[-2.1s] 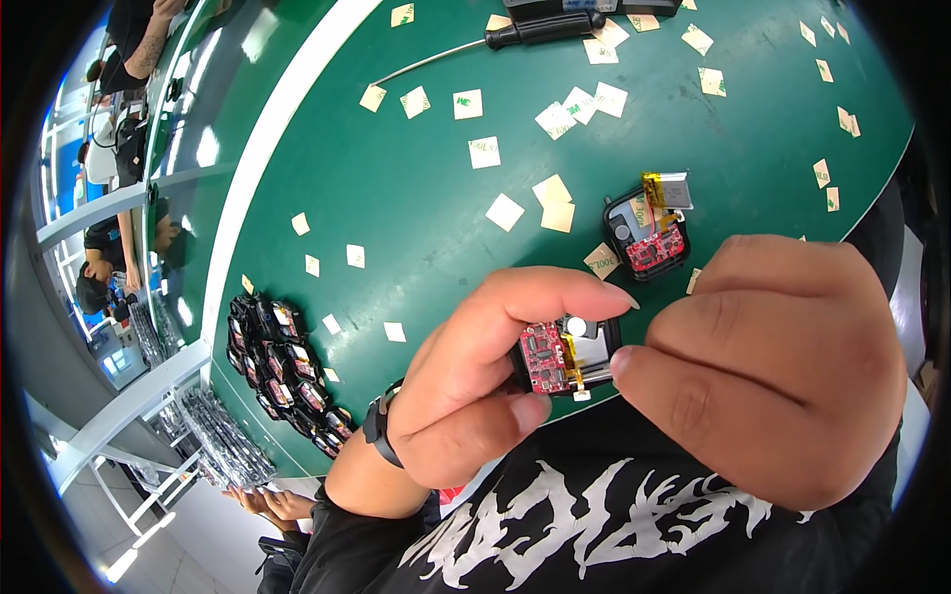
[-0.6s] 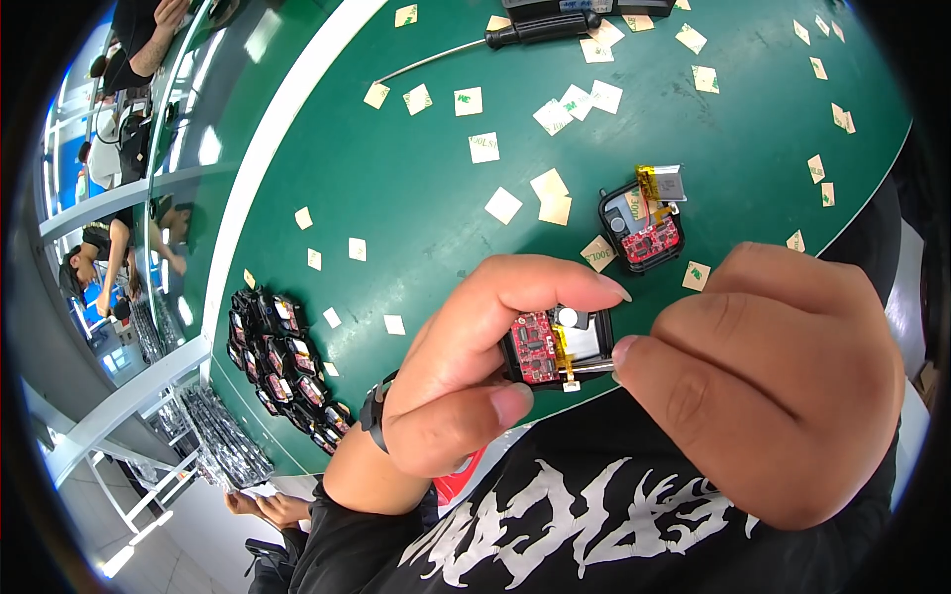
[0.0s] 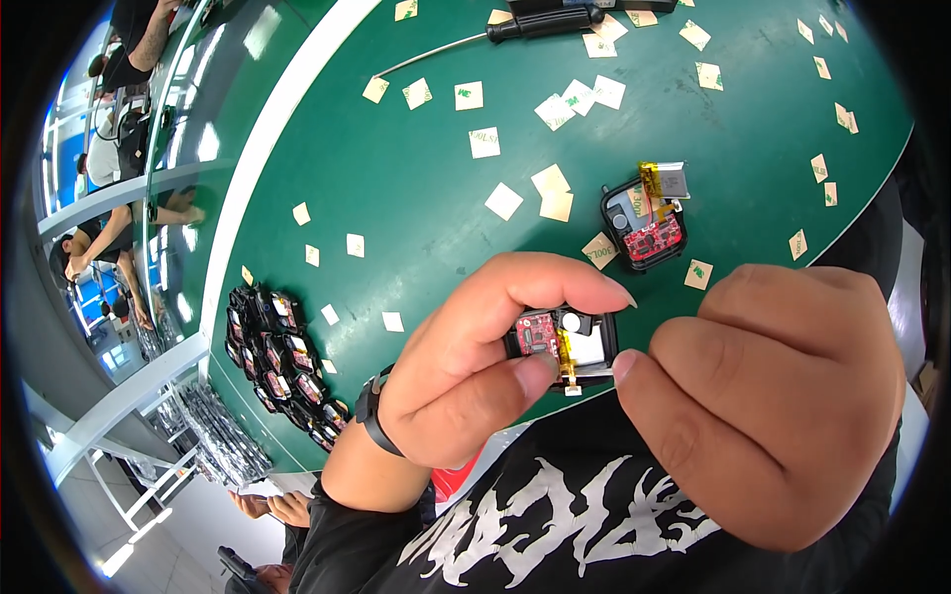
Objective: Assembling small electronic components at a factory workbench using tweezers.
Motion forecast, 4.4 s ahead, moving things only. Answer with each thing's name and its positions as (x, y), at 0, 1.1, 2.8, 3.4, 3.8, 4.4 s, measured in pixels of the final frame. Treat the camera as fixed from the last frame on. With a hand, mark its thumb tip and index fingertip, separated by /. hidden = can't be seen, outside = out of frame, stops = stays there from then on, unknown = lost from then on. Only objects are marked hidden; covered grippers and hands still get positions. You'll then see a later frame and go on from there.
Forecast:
metal tweezers: (600, 371) (616, 352) (615, 359) (623, 357) (627, 348) (659, 337)
black watch case with red circuit board: (563, 347) (581, 325) (582, 334) (587, 330) (590, 319) (597, 311)
left hand: (525, 380)/(601, 295) (541, 385)/(602, 278) (526, 406)/(608, 282) (557, 385)/(616, 278) (581, 345)/(620, 265) (551, 376)/(611, 235)
right hand: (664, 398)/(648, 360) (677, 375)/(673, 326) (678, 386)/(658, 339) (683, 390)/(669, 346) (687, 375)/(673, 343) (719, 355)/(710, 333)

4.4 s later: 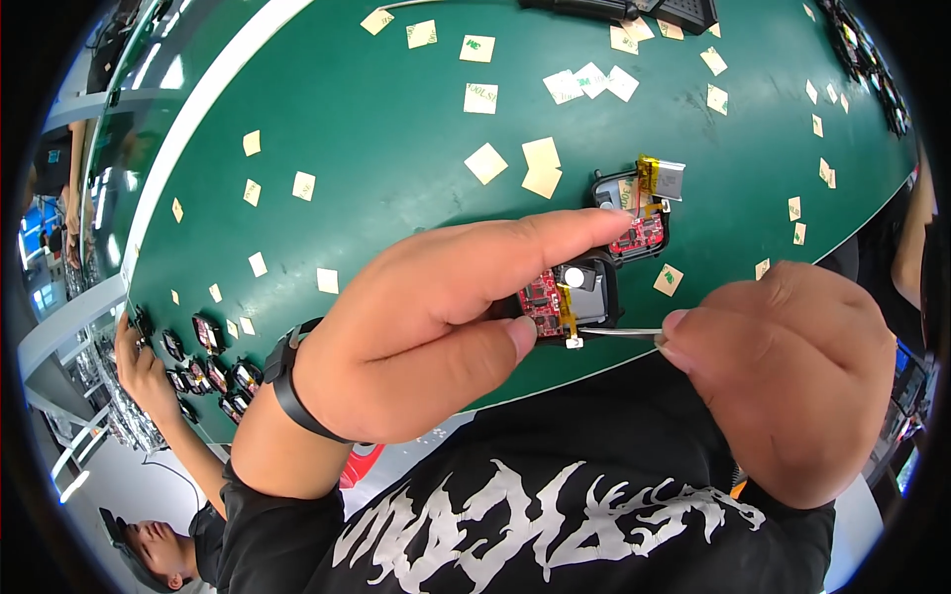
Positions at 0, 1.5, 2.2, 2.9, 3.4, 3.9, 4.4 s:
metal tweezers: (630, 333) (600, 338) (604, 345) (623, 348) (607, 334) (623, 337) (615, 322)
left hand: (509, 361)/(589, 222) (511, 355)/(574, 233) (525, 354)/(591, 254) (505, 344)/(570, 237) (494, 336)/(599, 236) (488, 331)/(596, 238) (498, 332)/(597, 233)
right hand: (686, 359)/(689, 333) (645, 360)/(652, 323) (654, 379)/(652, 335) (678, 370)/(687, 343) (660, 356)/(663, 325) (686, 361)/(692, 327) (675, 342)/(675, 316)

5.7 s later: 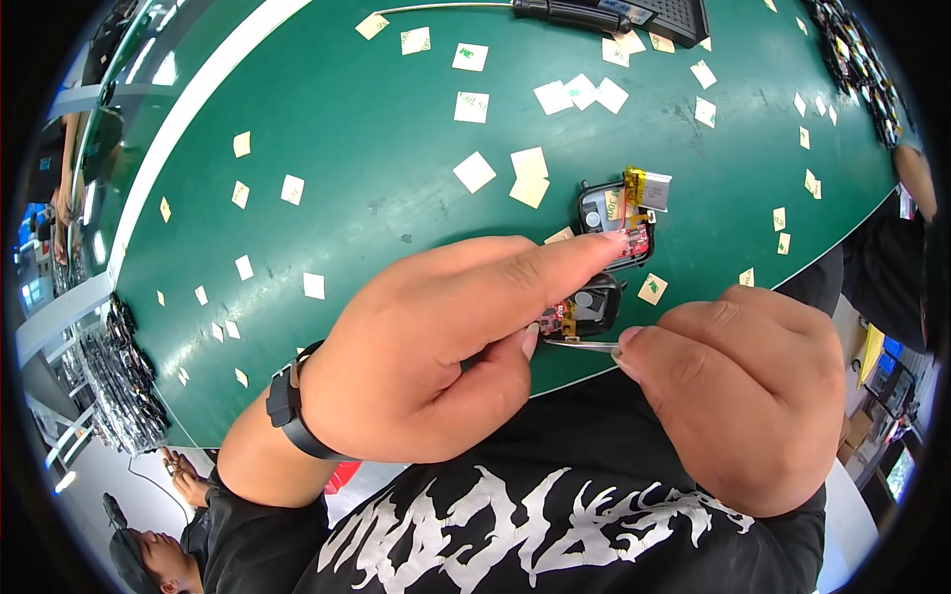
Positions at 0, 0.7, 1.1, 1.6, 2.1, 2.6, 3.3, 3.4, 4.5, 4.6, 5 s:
metal tweezers: (594, 346) (593, 343) (683, 327) (761, 137) (796, 148) (820, 131) hidden hidden (666, 238) (671, 262) (782, 190)
black watch case with red circuit board: (575, 310) (576, 316) (557, 307) (560, 285) (250, 307) (186, 323) (156, 336) stops
black watch case with red circuit board: (615, 224) (615, 224) (615, 224) (615, 224) (615, 224) (615, 224) (615, 224) (615, 224) (542, 238) (536, 239) (558, 188)
black watch case with red circuit board: hidden hidden hidden hidden hidden hidden hidden hidden (673, 259) (691, 276) (691, 276)
bunch of black watch cases with batteries: hidden hidden hidden hidden hidden hidden (822, 33) (820, 33) (759, 121) stops
left hand: (489, 336)/(604, 246) (492, 339)/(615, 256) (522, 338)/(598, 247) (554, 303)/(605, 212) (261, 295)/(259, 253) (177, 313)/(185, 314) (324, 259)/(286, 209) (381, 255)/(347, 194) (564, 276)/(570, 194) (563, 249)/(562, 170) (579, 206)/(558, 135)
right hand: (647, 368)/(647, 340) (652, 374)/(651, 346) (715, 353)/(733, 331) (755, 173)/(757, 135) (794, 161)/(793, 155) (818, 147)/(814, 148) (787, 4)/outside (792, 5)/outside (673, 207)/(686, 152) (674, 224)/(694, 167) (770, 215)/(781, 190)

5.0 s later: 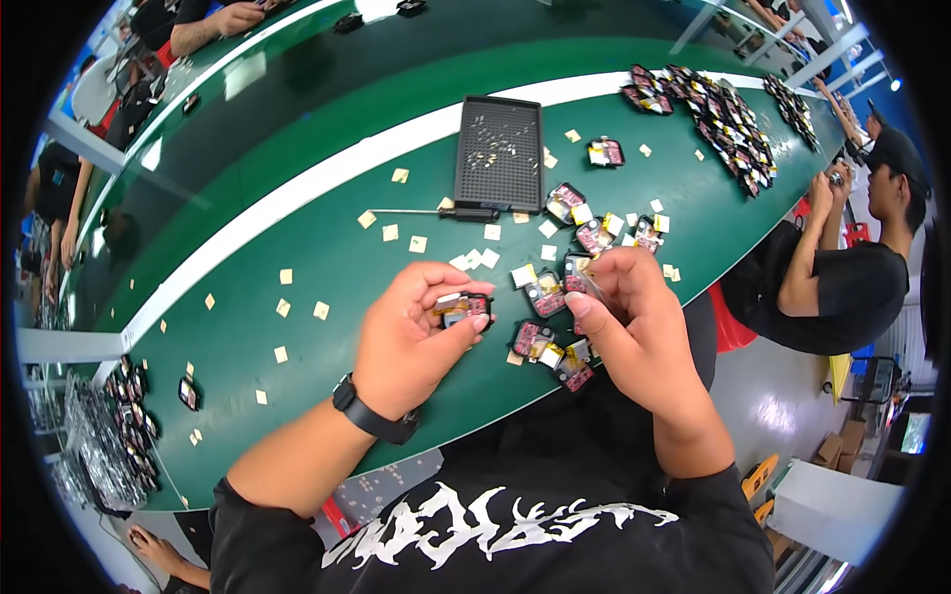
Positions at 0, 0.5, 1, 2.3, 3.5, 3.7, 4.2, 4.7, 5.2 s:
metal tweezers: (585, 282) (515, 308) (544, 312) (537, 340) (564, 322) (579, 311) (629, 370) (599, 390) (587, 389)
black watch case with red circuit board: (465, 310) (472, 313) (487, 310) (491, 324) (500, 333) (510, 347) (482, 323) (469, 332) (472, 318)
left hand: (477, 318)/(463, 282) (479, 329)/(466, 244) (489, 329)/(496, 294) (491, 340)/(513, 288) (491, 356)/(517, 316) (495, 366)/(524, 331) (488, 325)/(504, 292) (481, 329)/(499, 313) (477, 325)/(488, 285)
right hand: (579, 298)/(587, 283) (511, 323)/(508, 294) (529, 329)/(530, 320) (529, 355)/(528, 318) (515, 348)/(520, 330) (520, 348)/(538, 322) (599, 389)/(599, 337) (579, 398)/(575, 350) (581, 401)/(575, 347)

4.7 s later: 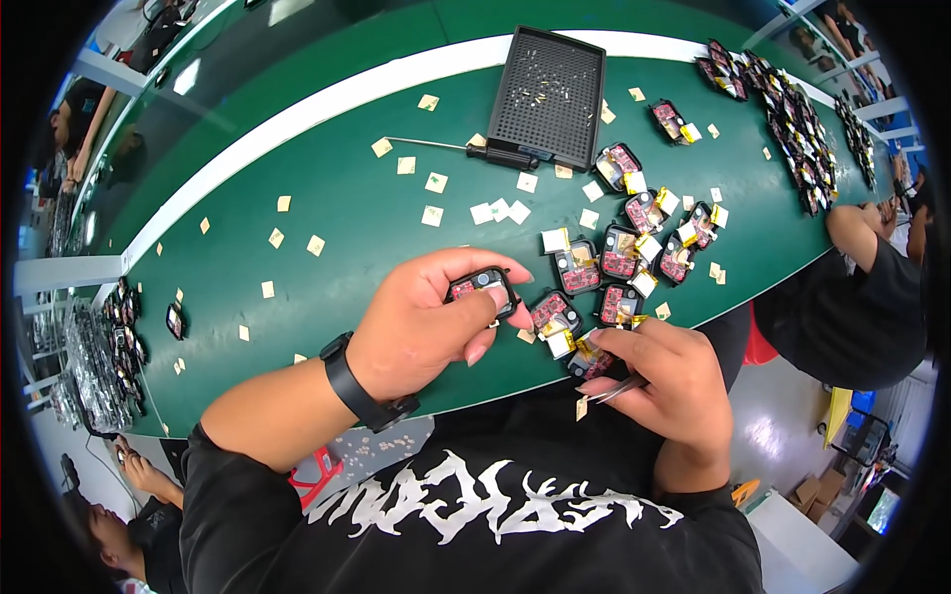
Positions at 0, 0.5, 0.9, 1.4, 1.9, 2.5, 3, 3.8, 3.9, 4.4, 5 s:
metal tweezers: (615, 391) (602, 386) (596, 382) (586, 381) (604, 373) (582, 439) (570, 378) (571, 278) (587, 285) (565, 287) (570, 275)
black watch case with red circuit board: (483, 294) (489, 278) (486, 280) (493, 285) (230, 278) (163, 364) stops
black watch case with red circuit board: (590, 361) (590, 361) (590, 361) (590, 361) (603, 356) (592, 375) (491, 319) (462, 317) (478, 347) (479, 300) (481, 281)
left hand: (498, 294)/(521, 279) (493, 288)/(514, 243) (486, 296)/(510, 247) (482, 297)/(519, 247) (231, 285)/(225, 259) (276, 337)/(299, 270) (505, 335)/(529, 292) (504, 327)/(489, 299) (507, 355)/(494, 334) (481, 313)/(494, 277) (490, 298)/(499, 271)
right hand: (591, 394)/(600, 339) (593, 398)/(600, 335) (590, 402)/(597, 332) (597, 387)/(587, 315) (611, 370)/(603, 309) (604, 388)/(602, 373) (552, 404)/(571, 376) (559, 289)/(558, 315) (572, 291)/(587, 343) (511, 298)/(541, 281) (567, 302)/(569, 289)

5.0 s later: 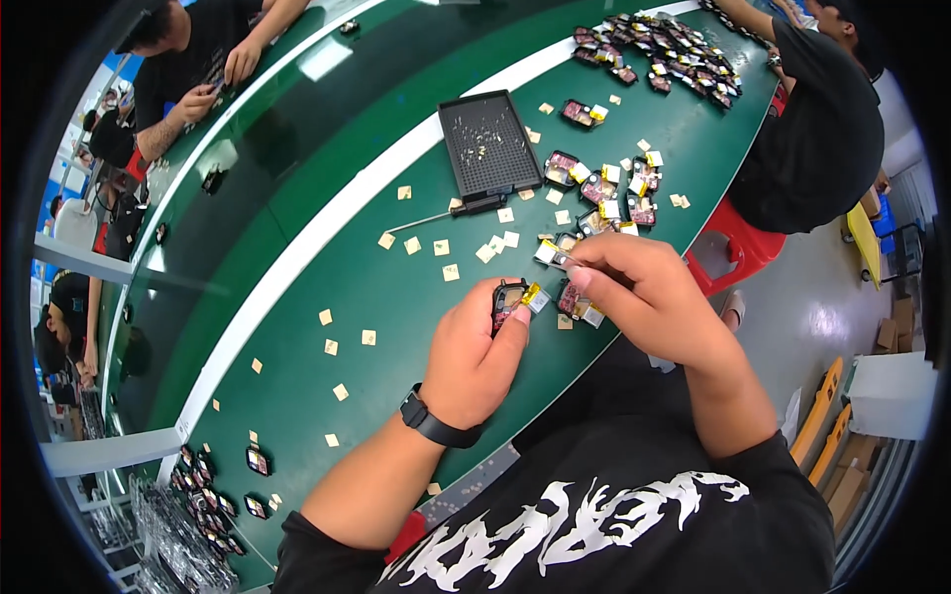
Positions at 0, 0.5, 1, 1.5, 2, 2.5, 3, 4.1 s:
metal tweezers: (569, 261) (545, 308) (551, 290) (588, 293) (573, 308) (589, 287) (643, 300) (592, 337)
black watch case with red circuit board: (510, 303) (515, 313) (512, 313) (511, 313) (519, 319) (527, 329) (506, 308) (285, 505)
black watch case with red circuit board: (574, 298) (574, 298) (574, 298) (574, 298) (574, 298) (574, 298) (574, 298) (567, 317)
left hand: (522, 314)/(519, 292) (521, 326)/(524, 293) (519, 329)/(539, 309) (517, 326)/(535, 308) (524, 338)/(541, 301) (533, 348)/(551, 322) (521, 344)/(533, 285) (292, 497)/(290, 495)
right hand: (577, 280)/(574, 273) (580, 321)/(573, 302) (565, 308)/(566, 289) (553, 320)/(548, 305) (550, 322)/(543, 306) (540, 331)/(559, 305) (616, 319)/(616, 274) (596, 325)/(578, 309)

